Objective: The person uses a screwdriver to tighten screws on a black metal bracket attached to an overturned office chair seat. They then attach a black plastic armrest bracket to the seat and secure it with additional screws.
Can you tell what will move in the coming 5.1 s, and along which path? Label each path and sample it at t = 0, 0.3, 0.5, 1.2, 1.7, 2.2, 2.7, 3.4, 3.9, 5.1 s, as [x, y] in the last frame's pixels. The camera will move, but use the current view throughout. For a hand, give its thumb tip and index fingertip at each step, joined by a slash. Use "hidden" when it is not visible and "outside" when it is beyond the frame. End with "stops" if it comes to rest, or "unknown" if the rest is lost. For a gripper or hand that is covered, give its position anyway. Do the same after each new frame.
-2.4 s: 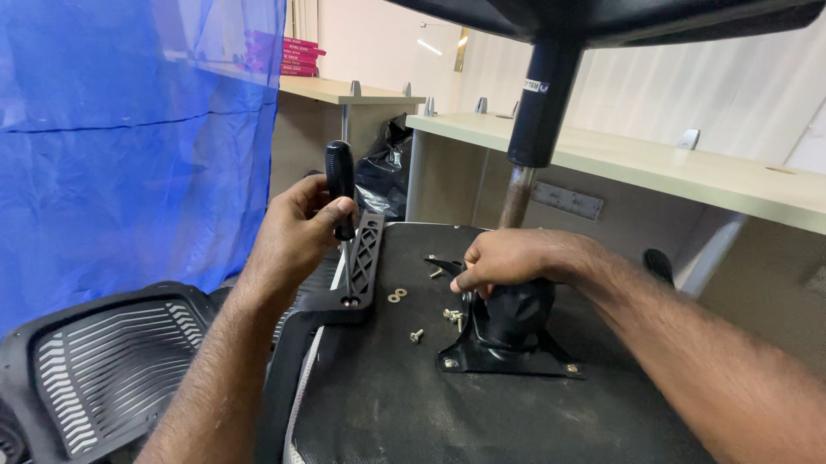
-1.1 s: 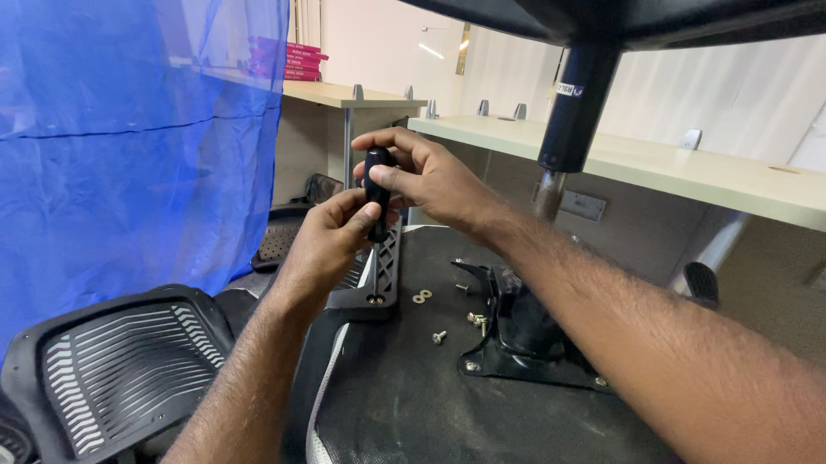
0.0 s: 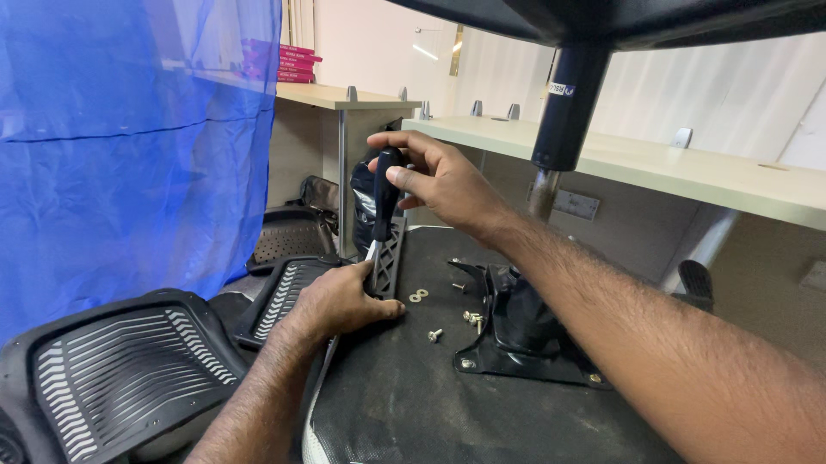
left hand: [401, 312]/[371, 270] [401, 311]/[373, 270] [400, 313]/[371, 273] [364, 198]/[354, 168] [402, 200]/[365, 162] [380, 194]/[356, 165] [386, 191]/[373, 163] [390, 199]/[387, 177] [407, 202]/[380, 177] [406, 210]/[398, 205]
right hand: [393, 172]/[372, 143] [387, 174]/[374, 145] [386, 176]/[374, 147] [377, 176]/[390, 147] [361, 178]/[395, 151] [392, 152]/[387, 125] [393, 167]/[368, 141] [382, 172]/[378, 147] [374, 168]/[392, 144] [380, 172]/[352, 149]

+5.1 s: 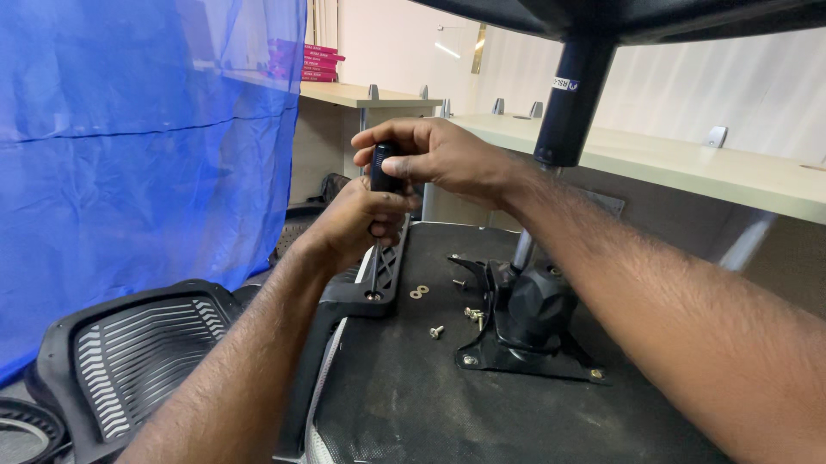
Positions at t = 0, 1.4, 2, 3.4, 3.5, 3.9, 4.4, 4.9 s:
black-handled screwdriver: [381, 217] [371, 201] [380, 217] [382, 210] [382, 210] [387, 217] [382, 218] [377, 219]
left hand: [411, 205]/[404, 200] [392, 177]/[368, 173] [414, 195]/[409, 194] [402, 183]/[381, 179] [408, 186]/[397, 176] [417, 205]/[412, 203] [408, 215]/[405, 208] [397, 212]/[386, 204]
right hand: [385, 166]/[358, 144] [350, 169]/[351, 143] [387, 178]/[357, 148] [372, 181]/[371, 156] [369, 183]/[374, 161] [379, 176]/[382, 156] [381, 177]/[360, 150] [364, 175]/[361, 149]

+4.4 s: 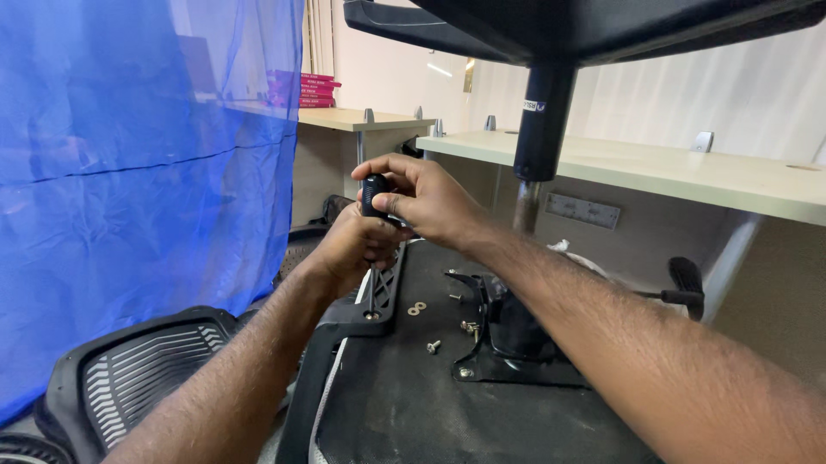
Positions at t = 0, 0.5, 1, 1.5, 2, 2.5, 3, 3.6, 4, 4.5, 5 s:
black-handled screwdriver: [374, 237] [370, 239] [423, 219] [614, 216] [537, 264] [549, 264] [556, 262] [553, 210] [446, 199] [418, 163] [395, 175]
black plastic armrest: [347, 318] [347, 318] [347, 318] [350, 324] [348, 324] [346, 327] [342, 332] [355, 330] [361, 329] stops
silver screw: [456, 298] [456, 298] [456, 298] [456, 298] [456, 298] [456, 298] [456, 298] [456, 298] [424, 265] [391, 231] [387, 232]
left hand: [399, 233]/[396, 227] [389, 231]/[378, 224] [416, 250]/[415, 231] [388, 293]/[371, 319] [382, 293]/[367, 324] [374, 294]/[367, 321] [365, 298]/[360, 324] [390, 291]/[373, 259] [462, 298]/[453, 284] [388, 226]/[386, 223] [386, 231]/[383, 226]
right hand: [370, 199]/[351, 175] [355, 197]/[351, 174] [439, 175]/[441, 147] [647, 142]/[672, 116] [507, 263]/[512, 241] [510, 266]/[531, 236] [539, 257]/[540, 240] [536, 212]/[532, 188] [445, 150]/[444, 130] [422, 120]/[427, 109] [398, 138]/[406, 127]

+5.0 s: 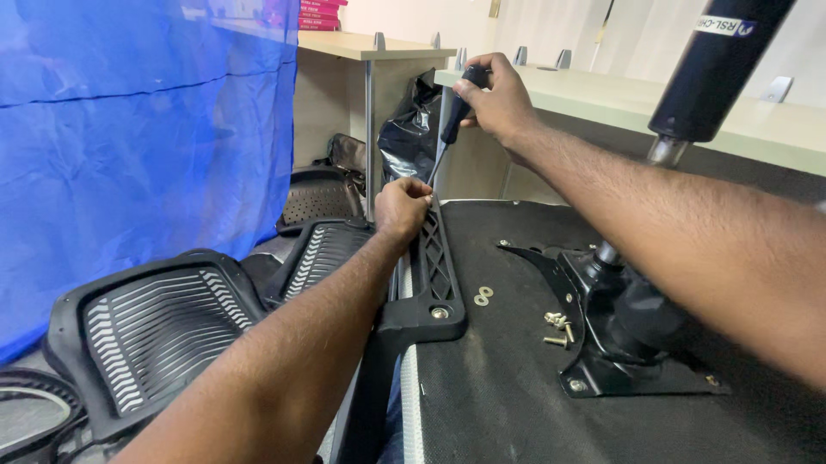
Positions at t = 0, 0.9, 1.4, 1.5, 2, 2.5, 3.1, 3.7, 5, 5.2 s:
black-handled screwdriver: [450, 130] [491, 136] [515, 132] [515, 132] [513, 130] [515, 124] [516, 126] [515, 126] [500, 121] [488, 120]
silver screw: [427, 198] hidden hidden hidden hidden hidden [494, 291] [494, 291] [454, 193] [433, 193]
flat metal washer: [485, 291] [485, 291] [485, 291] [485, 291] [491, 298] [493, 296] [431, 207] [430, 209] hidden hidden
left hand: [429, 199]/[426, 192] [424, 180]/[424, 178] [501, 273]/[506, 269] [513, 277]/[510, 270] [495, 306]/[474, 278] [499, 297]/[479, 284] [428, 200]/[419, 202] [429, 206]/[418, 215] [461, 192]/[463, 191] [434, 192]/[435, 190]
right hand: [459, 81]/[469, 66] [491, 70]/[496, 64] [511, 61]/[514, 61] [511, 60]/[514, 60] [515, 60]/[517, 56] [525, 55]/[529, 48] [526, 55]/[529, 48] [521, 56]/[522, 50] [514, 60]/[525, 46] [507, 63]/[516, 50]

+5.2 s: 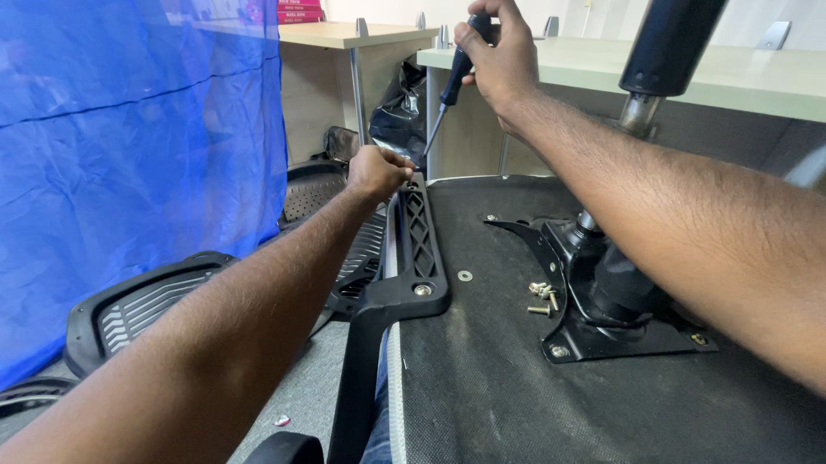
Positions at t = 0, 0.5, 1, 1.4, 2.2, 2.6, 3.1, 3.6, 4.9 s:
black-handled screwdriver: [450, 90] [433, 105] [427, 114] [426, 116] [416, 111] [420, 114] stops
silver screw: [413, 173] [411, 180] [411, 182] [411, 186] [406, 186] [410, 187] stops
left hand: [409, 171]/[410, 168] [411, 178]/[411, 175] [411, 182]/[408, 182] [406, 183]/[407, 183] [397, 187]/[393, 182] [412, 158]/[411, 152] [432, 135]/[418, 127] [426, 131]/[416, 119] [433, 123]/[423, 105]
right hand: [462, 28]/[470, 14] [439, 48]/[445, 34] [429, 64]/[433, 48] [429, 66]/[431, 49] [417, 78]/[422, 32] [417, 81]/[427, 44] [424, 85]/[432, 48] [426, 88]/[427, 44] [426, 87]/[437, 44]

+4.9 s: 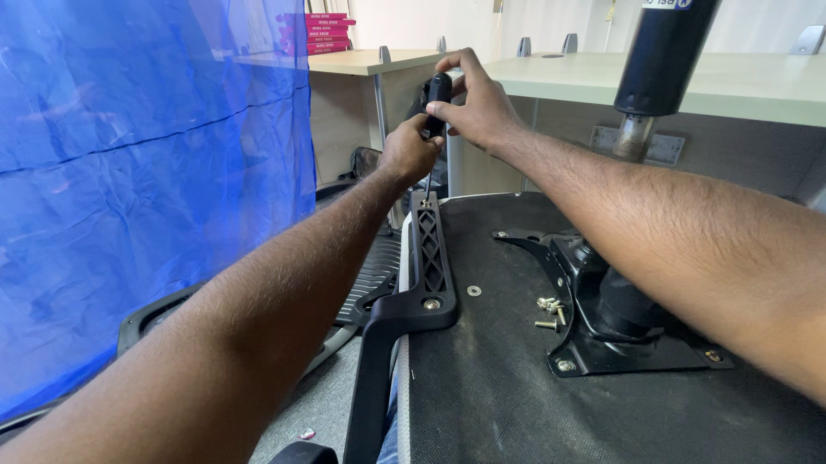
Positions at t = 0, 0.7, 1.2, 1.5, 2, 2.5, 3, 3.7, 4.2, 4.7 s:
left hand: [442, 139]/[433, 122] [438, 142]/[434, 129] [439, 146]/[426, 125] [432, 146]/[423, 124] [428, 149]/[424, 131] [434, 147]/[427, 134] [428, 143]/[433, 139] [446, 145]/[441, 140] [437, 144]/[441, 143] [437, 146]/[434, 143]
right hand: [434, 106]/[443, 66] [438, 107]/[440, 67] [431, 106]/[442, 71] [430, 108]/[436, 69] [435, 111]/[423, 72] [429, 111]/[425, 75] [426, 115]/[418, 71] [428, 116]/[434, 76] stops

